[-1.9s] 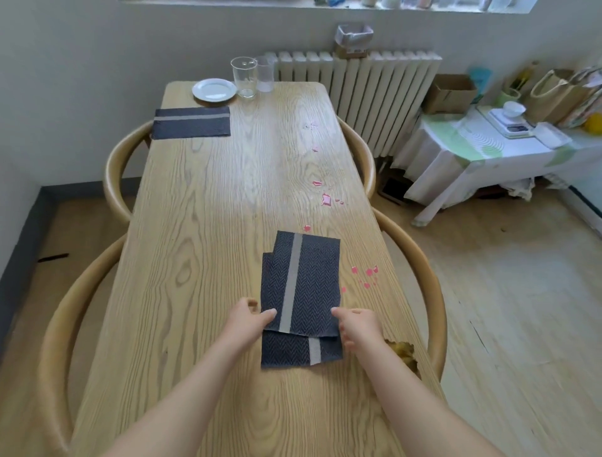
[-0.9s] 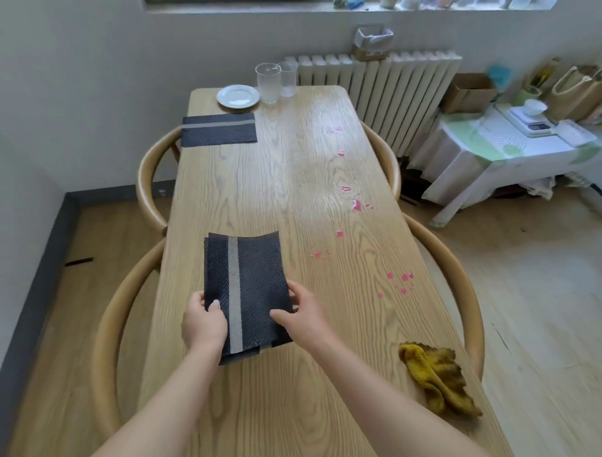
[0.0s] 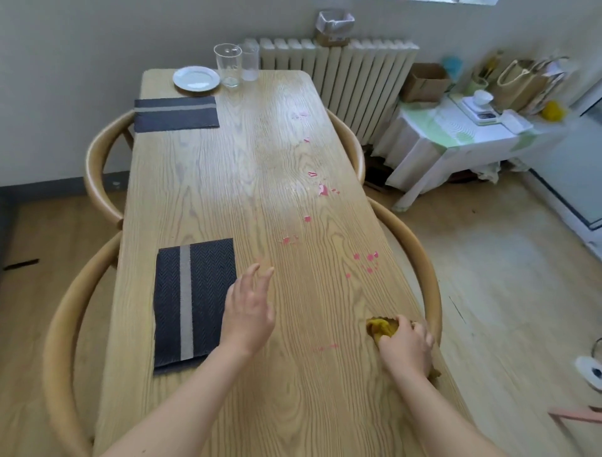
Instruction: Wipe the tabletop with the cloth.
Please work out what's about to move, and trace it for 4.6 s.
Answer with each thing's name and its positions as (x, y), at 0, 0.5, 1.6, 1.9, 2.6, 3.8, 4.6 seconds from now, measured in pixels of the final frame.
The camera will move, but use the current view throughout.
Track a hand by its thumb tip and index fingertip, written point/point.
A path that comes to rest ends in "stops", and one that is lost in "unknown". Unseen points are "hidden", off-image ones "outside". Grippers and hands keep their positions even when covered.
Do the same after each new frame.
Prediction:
yellow cloth: (388, 332) (300, 342) (268, 272) (270, 248) (300, 242) (371, 318) (448, 286)
left hand: (268, 300)/(267, 267) (278, 309)/(274, 273) (232, 280)/(229, 254) (222, 273)/(220, 248) (225, 272)/(224, 248) (320, 292)/(322, 266) (402, 302)/(384, 269)
right hand: (392, 334)/(401, 313) (300, 377)/(297, 366) (267, 291)/(264, 265) (280, 257)/(271, 238) (306, 251)/(306, 231) (372, 315)/(366, 297) (439, 274)/(425, 259)

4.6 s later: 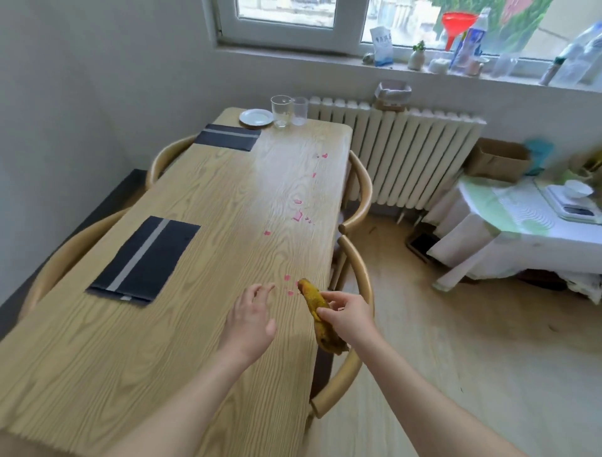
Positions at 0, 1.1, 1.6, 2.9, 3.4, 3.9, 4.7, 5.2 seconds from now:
yellow cloth: (320, 318) (297, 255) (297, 225) (301, 180) (271, 221) (264, 226) (294, 240) (308, 180)
left hand: (271, 315)/(270, 279) (255, 291)/(242, 270) (271, 257)/(255, 242) (273, 223)/(258, 212) (265, 229)/(250, 219) (259, 243)/(242, 233) (274, 247)/(259, 232) (288, 206)/(275, 193)
right hand: (318, 304)/(319, 288) (306, 266)/(294, 249) (315, 228)/(295, 219) (313, 183)/(300, 178) (284, 220)/(267, 218) (279, 230)/(259, 224) (304, 234)/(285, 233) (316, 178)/(303, 172)

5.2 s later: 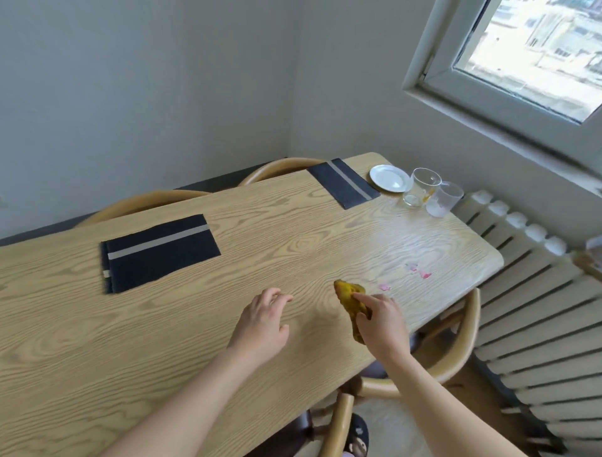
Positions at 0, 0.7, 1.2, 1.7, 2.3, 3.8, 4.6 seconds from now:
yellow cloth: (353, 303) (379, 271) (387, 266) (415, 245) (433, 242) (412, 268) (427, 214)
left hand: (288, 318)/(292, 290) (367, 281)/(362, 262) (379, 265)/(374, 247) (370, 262)/(365, 243) (379, 259)/(373, 240) (377, 268)/(367, 252) (400, 243)/(400, 233)
right hand: (362, 311)/(355, 289) (386, 290)/(374, 281) (391, 292)/(372, 275) (424, 253)/(409, 243) (444, 253)/(434, 242) (411, 266)/(408, 262) (423, 199)/(415, 194)

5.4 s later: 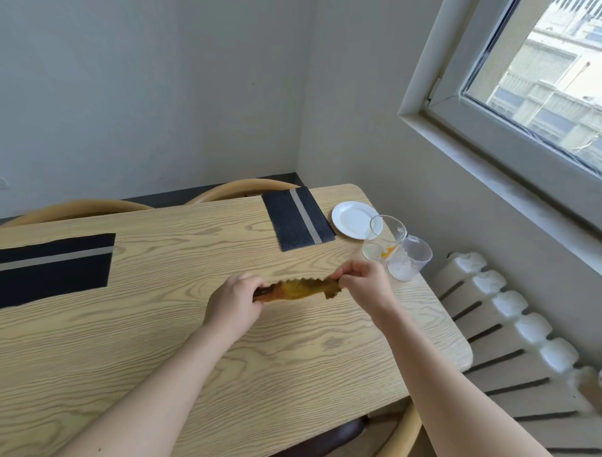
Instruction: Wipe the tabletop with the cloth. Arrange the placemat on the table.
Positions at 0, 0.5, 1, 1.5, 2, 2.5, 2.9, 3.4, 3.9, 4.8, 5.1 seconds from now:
yellow cloth: (296, 289) (290, 345) (292, 347) (310, 350) (310, 350) (416, 323) stops
dark placemat with grey stripe: (53, 269) (53, 269) (53, 269) (53, 269) (53, 269) (53, 269) (53, 269) (53, 269) (53, 269) (50, 274) (32, 298)
left hand: (259, 296)/(266, 285) (256, 332)/(254, 316) (261, 337)/(248, 338) (306, 333)/(310, 327) (299, 317)/(305, 313) (357, 308)/(361, 302) (291, 292)/(296, 280) (130, 285)/(134, 266) (2, 299)/outside outside outside
right hand: (344, 287)/(332, 282) (341, 336)/(325, 317) (327, 347)/(333, 329) (356, 333)/(351, 320) (325, 347)/(328, 338) (426, 319)/(437, 312) (341, 287)/(341, 270) (167, 275)/(164, 262) (95, 278)/(116, 272) (85, 273)/(73, 261) (78, 275)/(53, 269)

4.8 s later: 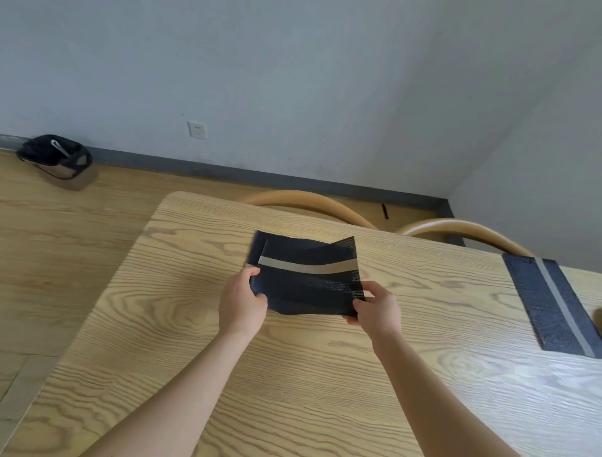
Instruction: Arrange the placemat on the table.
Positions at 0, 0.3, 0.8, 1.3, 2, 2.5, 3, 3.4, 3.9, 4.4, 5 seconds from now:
dark placemat with grey stripe: (307, 278) (304, 305) (347, 326) (361, 373) (270, 436) (217, 432) stops
dark placemat with grey stripe: (282, 239) (282, 239) (282, 239) (282, 239) (282, 239) (282, 239) (282, 239) (282, 239) (282, 239) (303, 271) (304, 275)
left hand: (258, 291)/(256, 264) (259, 259)/(245, 255) (265, 297)/(286, 326) (293, 421)/(303, 373) outside/(210, 435) outside/(257, 434) outside/(255, 451) outside/(263, 399) (295, 328)/(286, 277) (277, 274)/(256, 250) (261, 269)/(264, 269)
right hand: (361, 303)/(352, 286) (373, 314)/(361, 303) (436, 349)/(432, 346) (462, 397)/(444, 391) outside/(333, 429) outside/(324, 441) outside outside/(333, 402) (332, 322)/(337, 290) (349, 287)/(356, 284) (342, 298)/(342, 292)

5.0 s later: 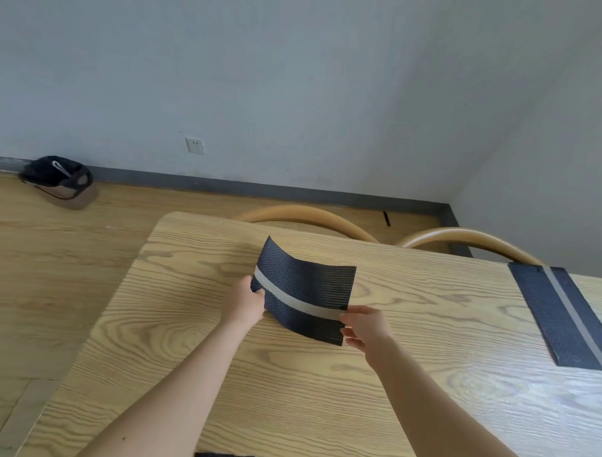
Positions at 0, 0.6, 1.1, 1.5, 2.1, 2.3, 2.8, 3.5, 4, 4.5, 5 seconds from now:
dark placemat with grey stripe: (303, 294) (356, 313) (526, 414) outside outside outside stops
dark placemat with grey stripe: (562, 316) (562, 316) (562, 316) (562, 316) (562, 316) (562, 316) (562, 316) (562, 316) (568, 317) (572, 328) (572, 344)
left hand: (259, 290)/(262, 290) (318, 313)/(316, 315) (528, 446)/(528, 443) outside outside outside outside (596, 391)/(583, 350) (560, 378)/(552, 342) (549, 376)/(536, 342) (540, 355)/(504, 336)
right hand: (343, 318)/(342, 311) (438, 363)/(428, 350) outside outside outside outside outside outside/(594, 364) (553, 360)/(575, 341) (582, 358)/(573, 355) outside

